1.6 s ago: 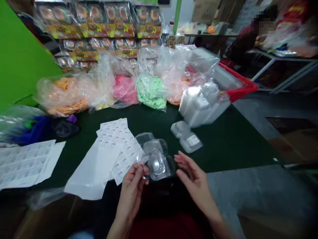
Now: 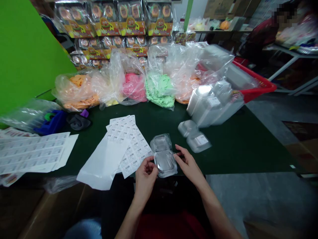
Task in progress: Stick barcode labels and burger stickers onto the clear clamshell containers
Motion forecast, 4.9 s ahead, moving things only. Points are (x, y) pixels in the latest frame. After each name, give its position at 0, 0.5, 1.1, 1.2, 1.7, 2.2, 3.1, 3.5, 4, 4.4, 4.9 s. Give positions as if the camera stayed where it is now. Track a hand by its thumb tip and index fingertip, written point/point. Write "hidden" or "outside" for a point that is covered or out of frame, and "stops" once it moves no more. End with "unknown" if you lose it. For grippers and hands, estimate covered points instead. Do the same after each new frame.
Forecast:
mostly peeled barcode label sheet: (106, 156) (106, 156) (106, 156) (106, 156) (128, 167) (129, 181) (132, 161) (126, 159) stops
small white barcode label: hidden hidden hidden hidden hidden hidden (117, 147) (147, 161) (148, 152) (168, 158) (173, 159)
left hand: (158, 167)/(155, 159) (158, 166)/(156, 157) (159, 164)/(157, 158) (145, 158)/(144, 153) (127, 178)/(129, 164) (134, 170)/(137, 166) (122, 148)/(122, 149) (136, 163)/(135, 154) (143, 154)/(143, 156) (164, 154)/(165, 158) (168, 157)/(154, 142)
right hand: (175, 154)/(175, 145) (178, 149)/(173, 145) (169, 157)/(171, 143) (169, 154)/(172, 142) (147, 190)/(145, 185) (136, 174)/(134, 176) (137, 156)/(145, 145) (143, 161)/(146, 164) (177, 157)/(174, 150) (185, 157)/(182, 152) (183, 157)/(180, 154)

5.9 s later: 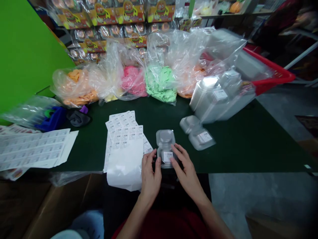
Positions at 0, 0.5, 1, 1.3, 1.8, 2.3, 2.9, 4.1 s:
mostly peeled barcode label sheet: (126, 157) (126, 157) (126, 157) (126, 157) (136, 175) (137, 179) (130, 153) (126, 154)
clear clamshell container: (166, 147) (175, 146) (194, 131) (196, 132) stops
small white barcode label: (167, 157) (182, 156) (200, 138) (205, 137) stops
small white barcode label: hidden hidden hidden hidden hidden hidden (116, 144) (159, 160)
left hand: (158, 158)/(157, 150) (166, 162)/(169, 151) (151, 158)/(150, 147) (128, 154)/(126, 142) (130, 181)/(132, 171) (127, 179)/(131, 180) (115, 148)/(116, 149) (154, 158)/(147, 148)
right hand: (172, 159)/(169, 146) (172, 160)/(178, 143) (197, 142)/(195, 127) (175, 163)/(172, 155) (133, 187)/(136, 180) (137, 191)/(132, 183) (133, 152)/(140, 138) (178, 159)/(174, 152)

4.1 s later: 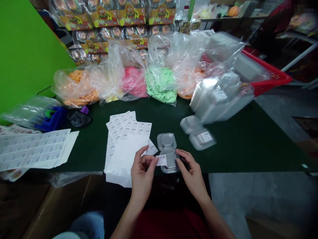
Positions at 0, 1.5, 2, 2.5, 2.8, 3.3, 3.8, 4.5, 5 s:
mostly peeled barcode label sheet: (129, 153) (129, 153) (129, 153) (130, 163) (127, 178) (122, 175) (126, 174) (118, 153) (118, 153)
clear clamshell container: (168, 151) (170, 150) (195, 130) (198, 132) stops
small white barcode label: (161, 160) (178, 161) (201, 138) (207, 137) stops
small white barcode label: hidden hidden hidden hidden hidden hidden (127, 147) (140, 154) (138, 147)
left hand: (156, 157)/(149, 148) (159, 164)/(165, 154) (152, 157)/(153, 147) (129, 161)/(130, 149) (121, 174)/(123, 164) (132, 164)/(138, 161) (127, 148)/(128, 150) (136, 162)/(137, 156) (135, 150)/(135, 152)
right hand: (179, 158)/(175, 152) (168, 165)/(173, 148) (198, 141)/(198, 127) (143, 186)/(146, 179) (140, 183)/(144, 176) (134, 165)/(136, 170) (137, 160)/(134, 163) (139, 153)/(142, 155) (170, 149)/(167, 145)

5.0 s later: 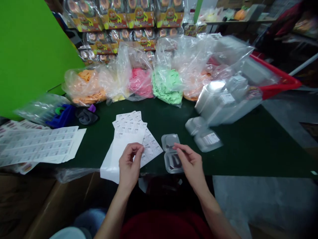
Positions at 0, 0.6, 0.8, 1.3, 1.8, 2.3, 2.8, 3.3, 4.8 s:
mostly peeled barcode label sheet: (124, 150) (124, 150) (124, 150) (124, 150) (124, 150) (124, 150) (124, 150) (129, 156) (122, 153)
clear clamshell container: (172, 152) (172, 152) (173, 152) (172, 152) (171, 152) (174, 150) (201, 133) stops
small white barcode label: (146, 146) (176, 161) (177, 161) (174, 161) (174, 161) (182, 161) (210, 140) (212, 138) (212, 138)
left hand: (143, 148)/(143, 150) (172, 158)/(159, 142) (173, 158)/(162, 143) (174, 161)/(172, 152) (160, 164)/(162, 155) (167, 165)/(169, 157) (164, 163)/(164, 150) (126, 153)/(124, 143) (124, 151)/(124, 148)
right hand: (176, 149)/(173, 145) (188, 156)/(184, 154) (183, 157)/(180, 154) (178, 159)/(176, 155) (181, 161)/(176, 153) (171, 167)/(177, 149) (207, 145)/(205, 130) (150, 177)/(149, 165) (142, 140)/(145, 134)

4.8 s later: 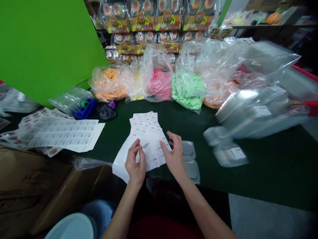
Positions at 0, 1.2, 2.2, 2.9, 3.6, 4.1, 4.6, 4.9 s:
mostly peeled barcode label sheet: (139, 151) (139, 151) (139, 151) (139, 151) (139, 151) (144, 161) (155, 181) (158, 181)
clear clamshell container: (189, 161) (189, 161) (189, 158) (190, 158) (222, 143) (225, 145) stops
small white barcode label: (145, 145) (192, 165) (193, 168) (197, 169) (234, 151) (238, 152) stops
left hand: (141, 150)/(142, 146) (189, 162)/(175, 146) (184, 164)/(177, 153) (182, 168)/(183, 159) (175, 167)/(176, 154) (138, 161)/(139, 150) (150, 174)/(153, 168) (153, 173)/(157, 169)
right hand: (161, 142)/(163, 136) (207, 167)/(203, 164) (194, 168)/(194, 162) (185, 172)/(193, 157) (228, 157)/(226, 140) (161, 185)/(158, 179) (156, 179)/(157, 174) (160, 184)/(160, 174)

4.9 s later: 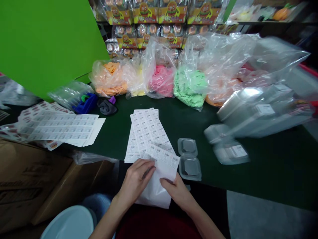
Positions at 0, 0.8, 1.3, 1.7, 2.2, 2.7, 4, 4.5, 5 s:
mostly peeled barcode label sheet: (158, 177) (159, 176) (154, 152) (148, 148) stops
clear clamshell container: (189, 158) (189, 158) (189, 158) (189, 158) (189, 158) (189, 158) (191, 154) (197, 154) (225, 140)
small white barcode label: hidden hidden (139, 134) (157, 144) (174, 165) (194, 160) (195, 163) (207, 166) (236, 151)
left hand: (153, 168)/(157, 165) (153, 168)/(157, 169) (135, 135)/(137, 138) (153, 153)/(154, 149) (168, 158)/(169, 163) (185, 155)/(181, 148) (181, 160)/(181, 156) (187, 168)/(191, 155) (187, 167)/(189, 155)
right hand: (160, 180)/(160, 170) (161, 178)/(162, 170) (158, 144)/(159, 141) (168, 150)/(169, 147) (173, 166)/(175, 168) (210, 163)/(205, 158) (191, 170)/(197, 156) (190, 168)/(200, 152) (229, 156)/(228, 138)

